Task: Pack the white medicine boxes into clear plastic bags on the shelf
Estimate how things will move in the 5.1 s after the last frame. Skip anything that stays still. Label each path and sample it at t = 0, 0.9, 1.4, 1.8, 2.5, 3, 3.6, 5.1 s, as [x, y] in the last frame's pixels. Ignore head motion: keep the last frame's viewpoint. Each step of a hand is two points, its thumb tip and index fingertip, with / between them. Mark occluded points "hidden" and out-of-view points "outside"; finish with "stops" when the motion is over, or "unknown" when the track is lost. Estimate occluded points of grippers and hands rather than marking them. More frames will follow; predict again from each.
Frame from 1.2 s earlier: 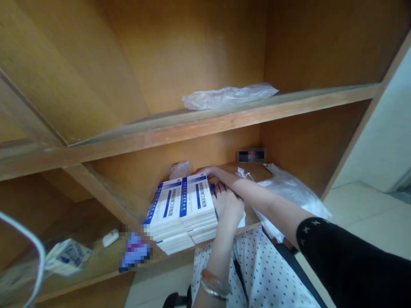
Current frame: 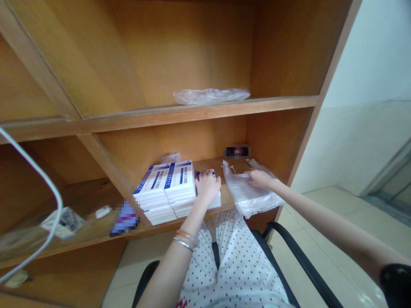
clear plastic bag: [252, 188] [255, 198] [288, 209] [273, 222] [253, 187] [251, 187] [244, 188] [254, 184]
left hand: [218, 177]/[213, 173] [254, 182]/[244, 187] [215, 183]/[216, 190] [243, 192]/[227, 216] [232, 200]/[233, 190] [232, 197]/[234, 191] [218, 206]/[218, 187] [224, 212]/[219, 198]
right hand: [251, 180]/[246, 178] [257, 176]/[259, 180] [283, 164]/[283, 181] unknown

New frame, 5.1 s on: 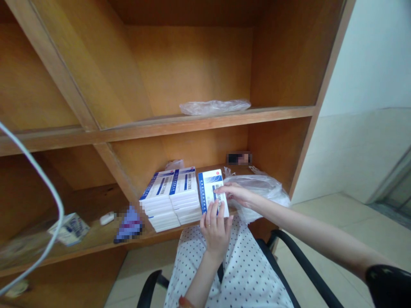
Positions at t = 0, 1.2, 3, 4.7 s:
clear plastic bag: [257, 190] [251, 196] [251, 184] [248, 184]
small stack of white and blue medicine boxes: [213, 192] [245, 189] [243, 180] [243, 180]
left hand: [228, 218]/[223, 204] [217, 181]/[218, 179] [224, 172]/[226, 174] [222, 149]/[221, 153]

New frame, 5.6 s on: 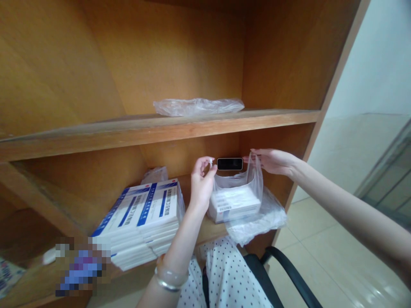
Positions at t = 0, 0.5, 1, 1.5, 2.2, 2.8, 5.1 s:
clear plastic bag: [236, 195] [235, 196] [235, 198] [235, 201] [233, 199] [228, 200] hidden
left hand: [217, 166]/[214, 162] [233, 180]/[231, 166] [225, 175]/[225, 176] [226, 176]/[226, 176] [211, 188]/[214, 191] [195, 197]/[195, 195] [205, 197]/[203, 197]
right hand: [252, 151]/[252, 154] [226, 169]/[225, 175] [232, 181]/[226, 185] [231, 183]/[223, 179] [246, 190]/[245, 194] [240, 205]/[222, 186] unknown

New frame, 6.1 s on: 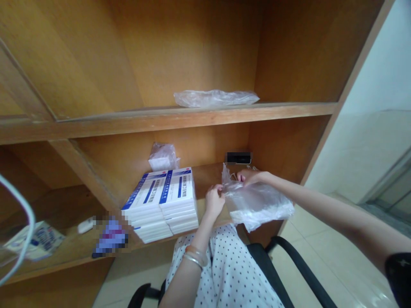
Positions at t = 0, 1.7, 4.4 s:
clear plastic bag: [254, 198] [267, 185] [240, 200]
small stack of white and blue medicine boxes: [177, 188] [177, 188] [203, 192]
left hand: [223, 194]/[226, 188] [236, 180]/[237, 199] [218, 199]/[218, 187]
right hand: [246, 187]/[241, 184] [258, 156]/[255, 164] [203, 180]/[201, 182]

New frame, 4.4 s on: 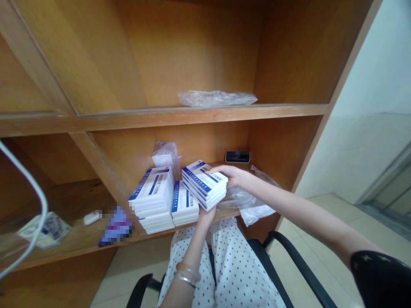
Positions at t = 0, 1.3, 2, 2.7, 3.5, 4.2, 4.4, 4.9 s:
clear plastic bag: [239, 195] [229, 187] [227, 181] [226, 186] [224, 188] stops
small stack of white and blue medicine boxes: [204, 184] [228, 192] [228, 192] [228, 192] [228, 192] [228, 192] [228, 192] [223, 194]
left hand: [217, 195]/[217, 183] [201, 171]/[206, 166] [197, 154]/[200, 157] [224, 159]/[227, 159] [219, 168]/[220, 168] [215, 167]/[217, 169] [212, 171]/[211, 175] [209, 177]/[208, 180]
right hand: [204, 174]/[201, 177] [244, 174]/[241, 177] [257, 154]/[253, 156] [221, 166]/[224, 171] [223, 173]/[220, 176] [227, 172]/[223, 172] [238, 174]/[234, 179] [238, 186]/[231, 171]

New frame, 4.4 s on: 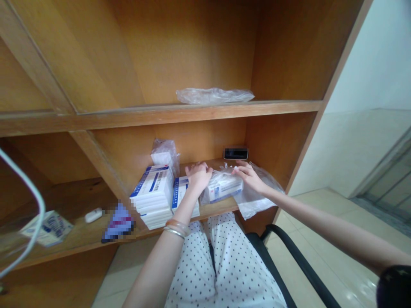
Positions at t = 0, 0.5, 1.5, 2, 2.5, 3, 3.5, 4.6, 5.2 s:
clear plastic bag: [222, 186] [221, 186] hidden hidden [183, 163] stops
small stack of white and blue medicine boxes: [222, 188] [222, 188] hidden hidden [184, 167] stops
clear plastic bag: hidden hidden [260, 188] [260, 188] [260, 188] [254, 189] [243, 187] [225, 192] [226, 176]
left hand: [211, 168]/[209, 172] [207, 174]/[207, 177] [195, 172]/[190, 168] [195, 175]/[188, 169] [199, 179]/[195, 176] [209, 173]/[209, 170] [232, 171]/[232, 165] [209, 162]/[201, 170] [210, 182]/[210, 182]
right hand: [235, 170]/[232, 176] [236, 182]/[229, 168] unknown

